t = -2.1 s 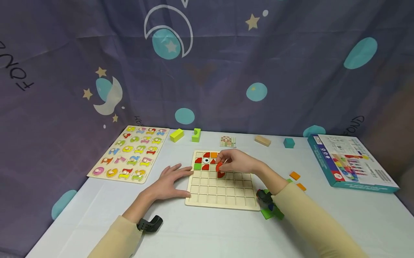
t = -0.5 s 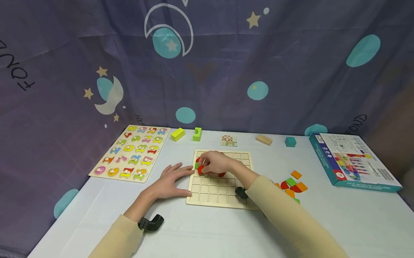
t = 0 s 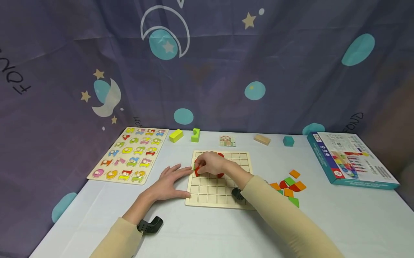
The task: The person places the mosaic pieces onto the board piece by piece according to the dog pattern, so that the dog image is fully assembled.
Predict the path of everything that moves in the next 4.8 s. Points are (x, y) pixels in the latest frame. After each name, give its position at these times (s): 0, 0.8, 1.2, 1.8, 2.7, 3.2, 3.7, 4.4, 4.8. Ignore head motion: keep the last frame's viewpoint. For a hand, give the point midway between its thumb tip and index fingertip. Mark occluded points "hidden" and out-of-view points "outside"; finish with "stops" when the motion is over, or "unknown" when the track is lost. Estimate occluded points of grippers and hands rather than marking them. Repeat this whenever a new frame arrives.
red quarter-circle tile: (260, 192) (260, 192) (260, 192) (260, 192) (260, 192) (260, 192) (260, 193) (258, 183) (241, 175)
right hand: (203, 172) (203, 174) (202, 174) (207, 169) (251, 169) (266, 177) (265, 194) (263, 185) (247, 177)

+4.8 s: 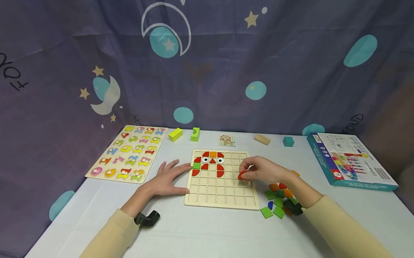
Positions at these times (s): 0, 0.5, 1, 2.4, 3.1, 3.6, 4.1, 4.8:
red quarter-circle tile: (241, 175) (229, 171) (228, 169) (206, 170) stops
right hand: (247, 177) (237, 174) (231, 173) (211, 169) (210, 172) (211, 174) (217, 169) (243, 166)

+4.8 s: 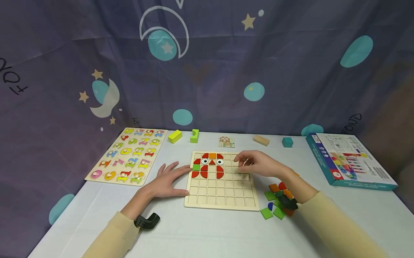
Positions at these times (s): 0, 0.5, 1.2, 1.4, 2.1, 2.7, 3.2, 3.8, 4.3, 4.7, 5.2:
orange square tile: (274, 188) (274, 188) (273, 187) (274, 187) (253, 171) (222, 167) (212, 169) (212, 173) stops
right hand: (242, 167) (268, 170) (277, 189) (278, 190) (258, 170) (227, 165) (217, 168) (217, 172) (217, 174) (221, 170) (245, 170)

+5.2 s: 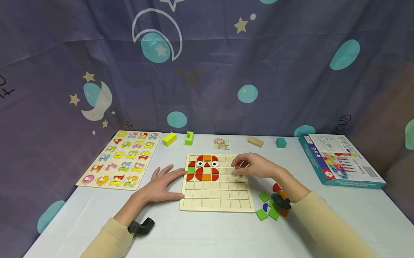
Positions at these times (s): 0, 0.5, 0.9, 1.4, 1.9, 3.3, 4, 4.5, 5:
green square tile: (265, 197) (265, 197) (264, 196) (261, 191) (235, 177) (207, 185) stops
right hand: (240, 171) (264, 185) (268, 198) (265, 191) (241, 175) (212, 183) (236, 180) (259, 200) (266, 217)

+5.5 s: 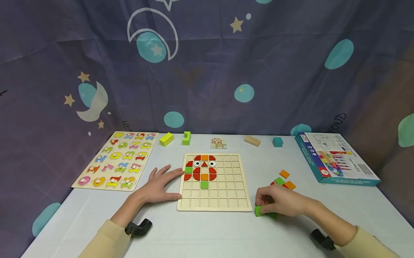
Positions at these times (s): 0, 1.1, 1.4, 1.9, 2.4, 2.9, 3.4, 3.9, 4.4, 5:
green square tile: (259, 211) (205, 189) (204, 192) stops
green square tile: (279, 181) (279, 181) (279, 181) (279, 181) (279, 181) (279, 181) (279, 182) (279, 181) (256, 175) (227, 177)
right hand: (263, 210) (210, 186) (210, 191) (218, 188) (253, 176) (280, 179) (283, 183) (283, 181) (261, 174) (232, 177)

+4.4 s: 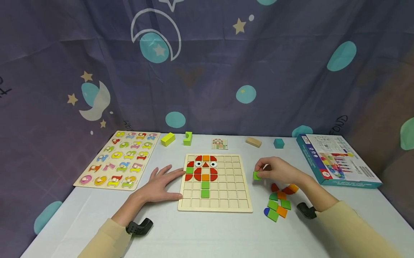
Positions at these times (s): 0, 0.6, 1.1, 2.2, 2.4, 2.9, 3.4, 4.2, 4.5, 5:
green square tile: (257, 176) (228, 177) (206, 189) (205, 202) stops
right hand: (262, 175) (233, 177) (213, 188) (211, 202) (214, 198) (245, 184) (272, 187) (285, 197) (284, 198) (282, 191)

